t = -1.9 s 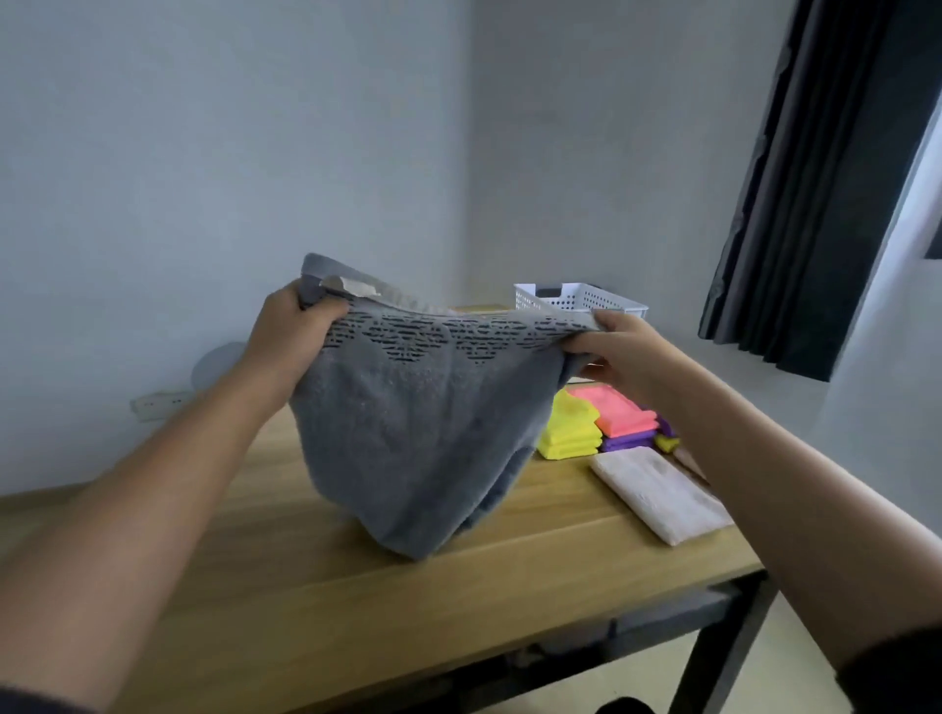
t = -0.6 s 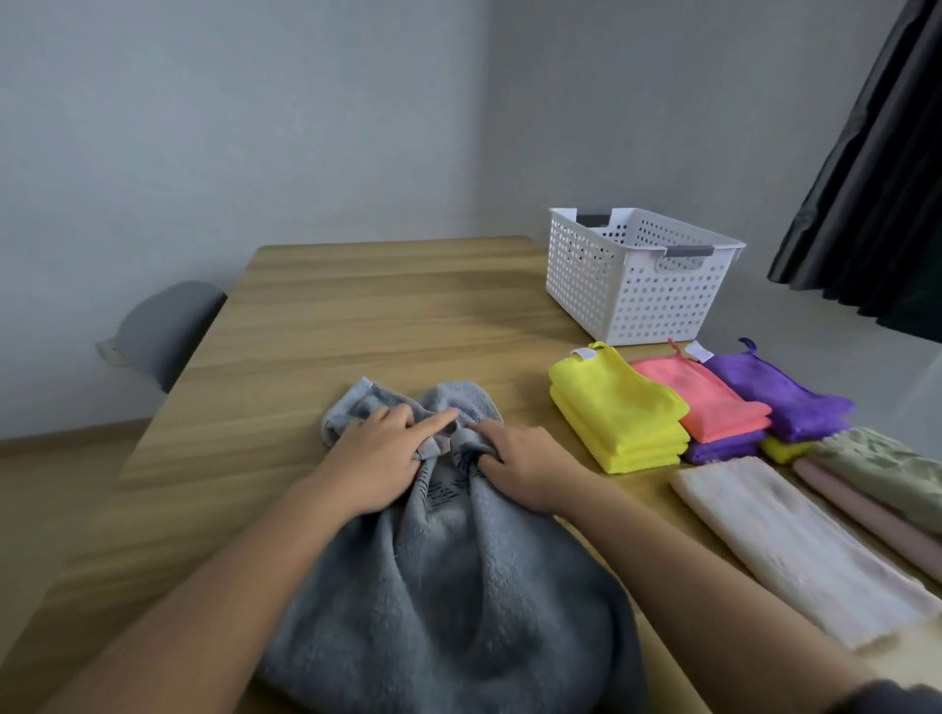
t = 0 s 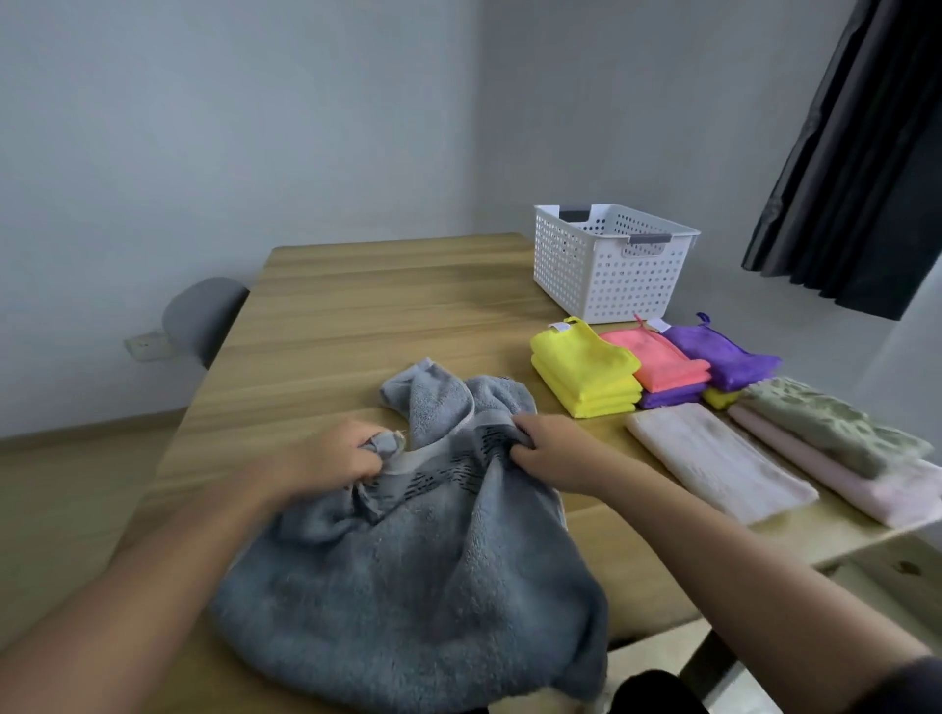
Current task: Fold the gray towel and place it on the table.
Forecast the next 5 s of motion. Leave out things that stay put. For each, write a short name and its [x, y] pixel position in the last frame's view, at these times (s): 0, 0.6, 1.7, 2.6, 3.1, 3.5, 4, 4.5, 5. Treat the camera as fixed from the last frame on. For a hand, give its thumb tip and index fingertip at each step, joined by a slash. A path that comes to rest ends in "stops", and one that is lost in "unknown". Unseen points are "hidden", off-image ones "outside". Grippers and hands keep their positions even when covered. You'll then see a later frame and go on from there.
gray towel: [424, 559] [472, 595] [437, 551] [431, 539] [427, 527] [447, 519] [457, 510] [463, 486] [459, 458]
left hand: [375, 474]/[371, 464] [459, 466]/[439, 489] [353, 410]/[346, 408] [346, 424]/[353, 396] [330, 403]/[329, 400] [342, 415]/[318, 400] [316, 411]/[299, 403] [340, 370]/[329, 365] [329, 318]/[317, 300]
right hand: [514, 446]/[525, 450] [554, 508]/[508, 494] [508, 408]/[517, 425] [501, 427]/[500, 419] [533, 389]/[557, 384] [566, 364]/[583, 367] [602, 354]/[622, 354] [621, 338]/[646, 340] [620, 319]/[641, 320]

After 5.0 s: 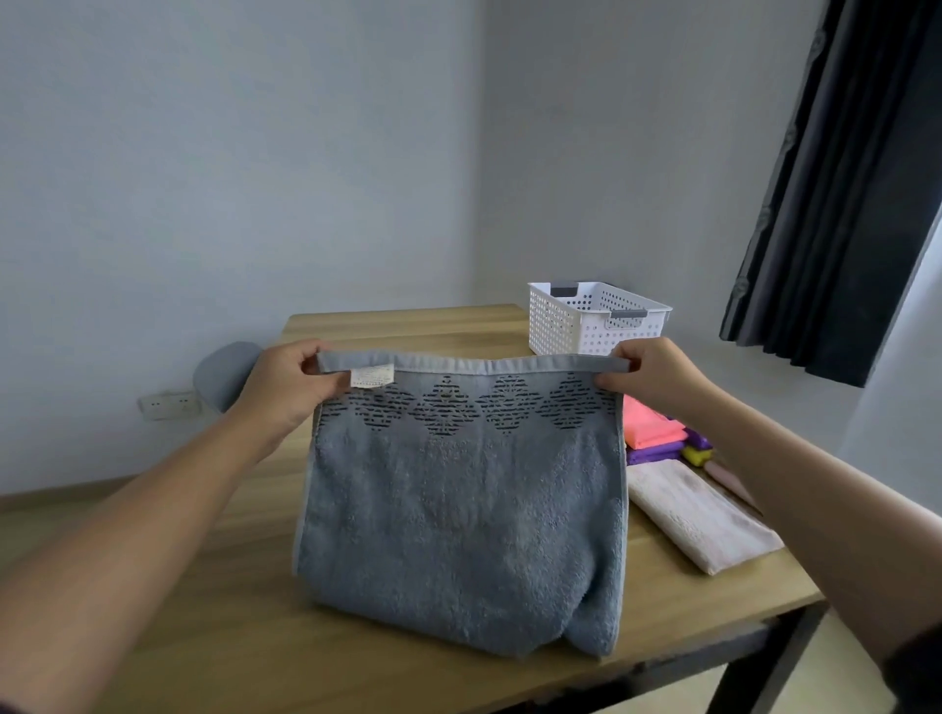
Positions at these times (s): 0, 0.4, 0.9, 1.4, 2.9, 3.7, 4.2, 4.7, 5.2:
gray towel: [464, 498] [485, 555] [481, 564] [478, 564] [495, 569] [478, 568] [477, 565] stops
left hand: [360, 378]/[353, 364] [387, 485]/[394, 485] [418, 484]/[415, 489] [423, 508]/[419, 516] [419, 572]/[425, 573] [355, 509]/[405, 491] [372, 465]/[381, 470] [365, 453]/[366, 470] [401, 458]/[407, 449]
right hand: [596, 381]/[612, 382] [576, 442]/[592, 440] [541, 504]/[553, 502] [543, 508]/[558, 506] stops

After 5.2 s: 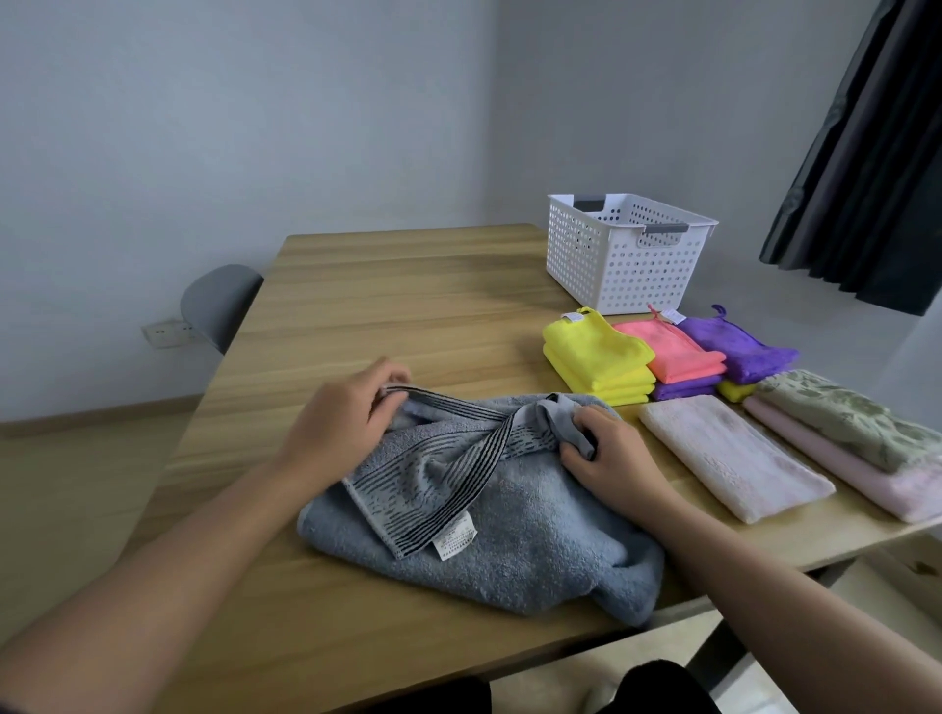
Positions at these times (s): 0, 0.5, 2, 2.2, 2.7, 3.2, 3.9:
gray towel: [486, 504] [514, 507] [508, 397] [510, 401] [498, 382] [473, 305] [449, 273]
left hand: [401, 394]/[408, 384] [392, 494]/[400, 504] [322, 219]/[309, 215] [325, 228]/[304, 222] [303, 209]/[277, 204] [267, 72]/[271, 95] [305, 34]/[299, 54]
right hand: [564, 445]/[586, 449] [626, 418]/[627, 420] [714, 225]/[718, 232] [711, 219]/[718, 223] [709, 215]/[712, 192] [702, 126]/[696, 129] [592, 78]/[587, 77]

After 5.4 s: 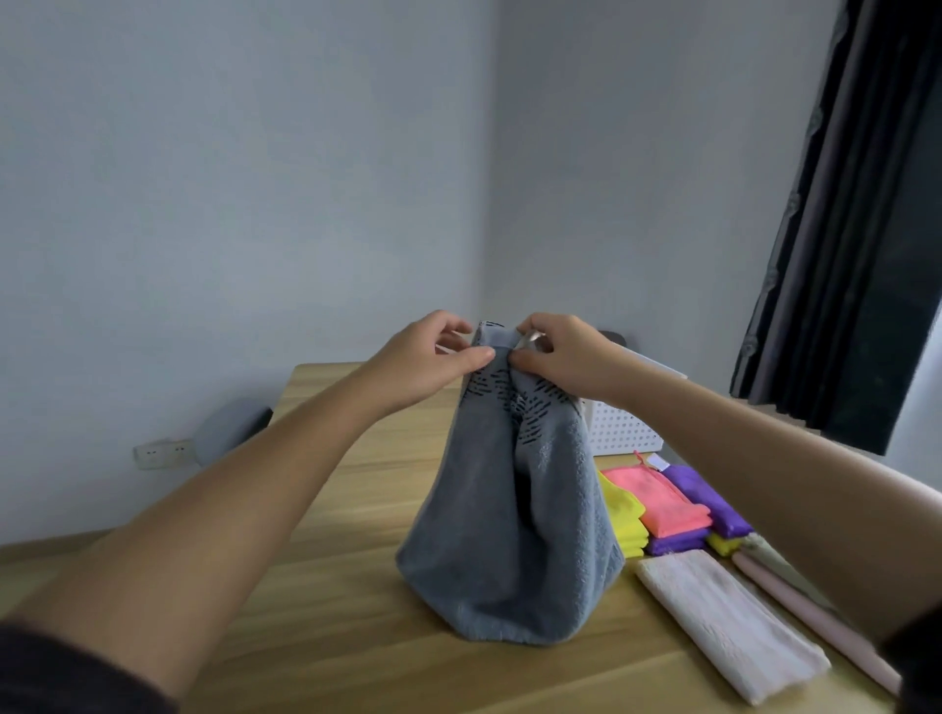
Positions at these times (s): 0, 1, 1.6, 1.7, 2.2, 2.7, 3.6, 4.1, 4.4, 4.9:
gray towel: [511, 501] [447, 448] [438, 459] [443, 529] [452, 641] [450, 605] [449, 597] [450, 602] [445, 605] [464, 679]
left hand: [490, 347]/[476, 327] [330, 289]/[320, 309] [304, 409]/[309, 411] [304, 490]/[312, 492] [314, 570]/[318, 590] [324, 547]/[322, 551] [428, 547]/[419, 508] [438, 564]/[426, 519] [432, 571]/[422, 533] [422, 583]/[401, 593]
right hand: [507, 352]/[508, 342] [574, 318]/[574, 322] [588, 428]/[588, 428] [596, 497]/[598, 496] [587, 561]/[591, 569] [562, 539]/[559, 536] [482, 544]/[491, 501] [476, 568]/[492, 528] [460, 591]/[472, 548] [485, 559]/[498, 541]

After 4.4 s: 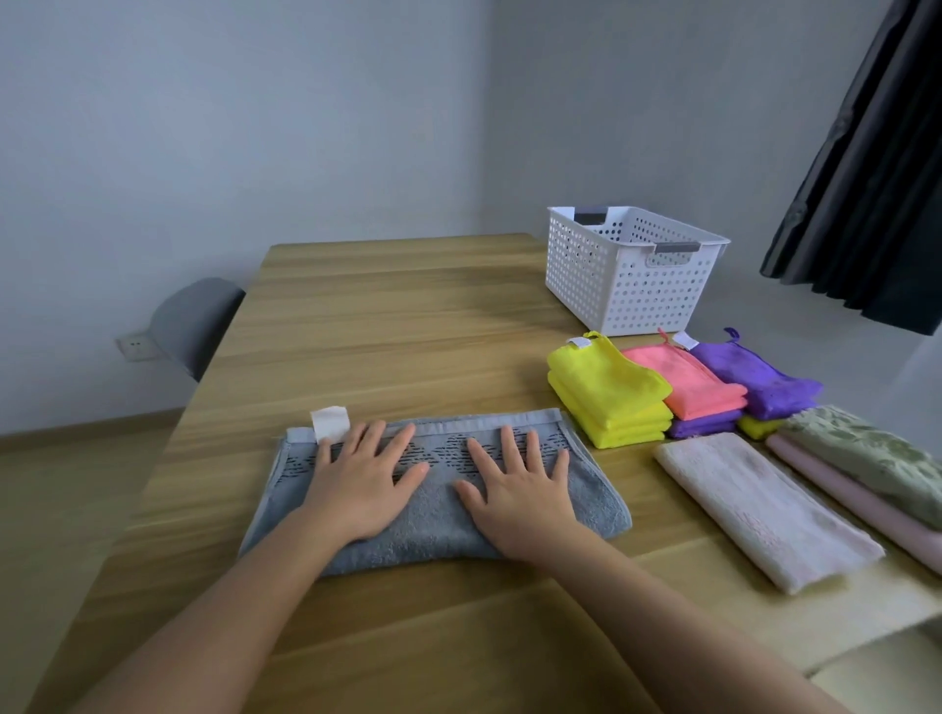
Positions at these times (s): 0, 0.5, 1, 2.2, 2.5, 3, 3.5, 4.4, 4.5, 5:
gray towel: [439, 492] [461, 566] [491, 546] [512, 490] [504, 489] [529, 574] [532, 564] [518, 518] [514, 520] [509, 526]
left hand: [423, 458]/[411, 417] [408, 471]/[386, 482] [463, 441]/[439, 402] [489, 435]/[477, 383] [508, 554]/[489, 485] outside/[524, 622] [493, 599]/[485, 593] [446, 521]/[454, 458] [449, 513]/[452, 452] [440, 434]/[421, 434]
right hand: [455, 478]/[469, 433] [484, 445]/[500, 426] [487, 433]/[504, 398] [523, 440]/[526, 394] [555, 545]/[530, 474] outside/[575, 617] [631, 582]/[635, 599] [591, 482]/[586, 450] [588, 480]/[576, 444] [527, 443]/[504, 398]

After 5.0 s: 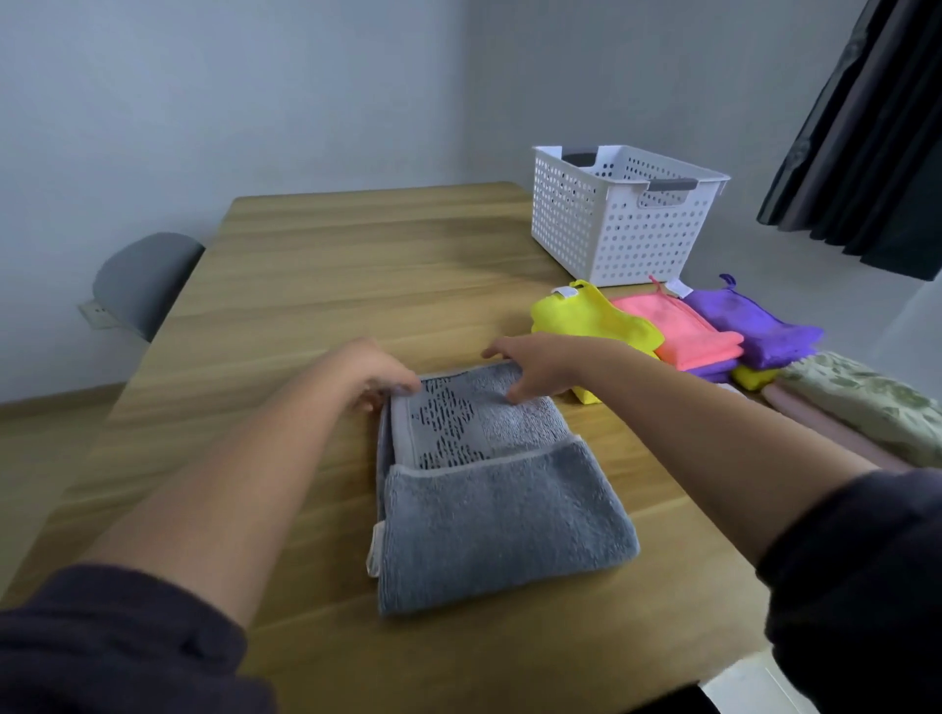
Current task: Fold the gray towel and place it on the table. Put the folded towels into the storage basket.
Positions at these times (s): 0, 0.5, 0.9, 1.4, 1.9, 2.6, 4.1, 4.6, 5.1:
gray towel: [489, 486] [491, 480] [504, 525] [495, 542] [486, 469] [458, 547] [632, 457] stops
left hand: [413, 392]/[393, 392] [426, 378]/[419, 363] [412, 513]/[423, 497] [434, 686]/[473, 576] [466, 330]/[487, 276] [352, 449]/[355, 423] [456, 378]/[452, 352] [450, 392]/[444, 371] [554, 190]/[562, 158]
right hand: [507, 399]/[482, 352] [517, 362]/[518, 345] [586, 478]/[570, 455] [603, 637]/[542, 532] [576, 496]/[538, 418] [400, 560]/[398, 462] [462, 400]/[467, 353] [454, 399]/[467, 364] [632, 188]/[638, 155]

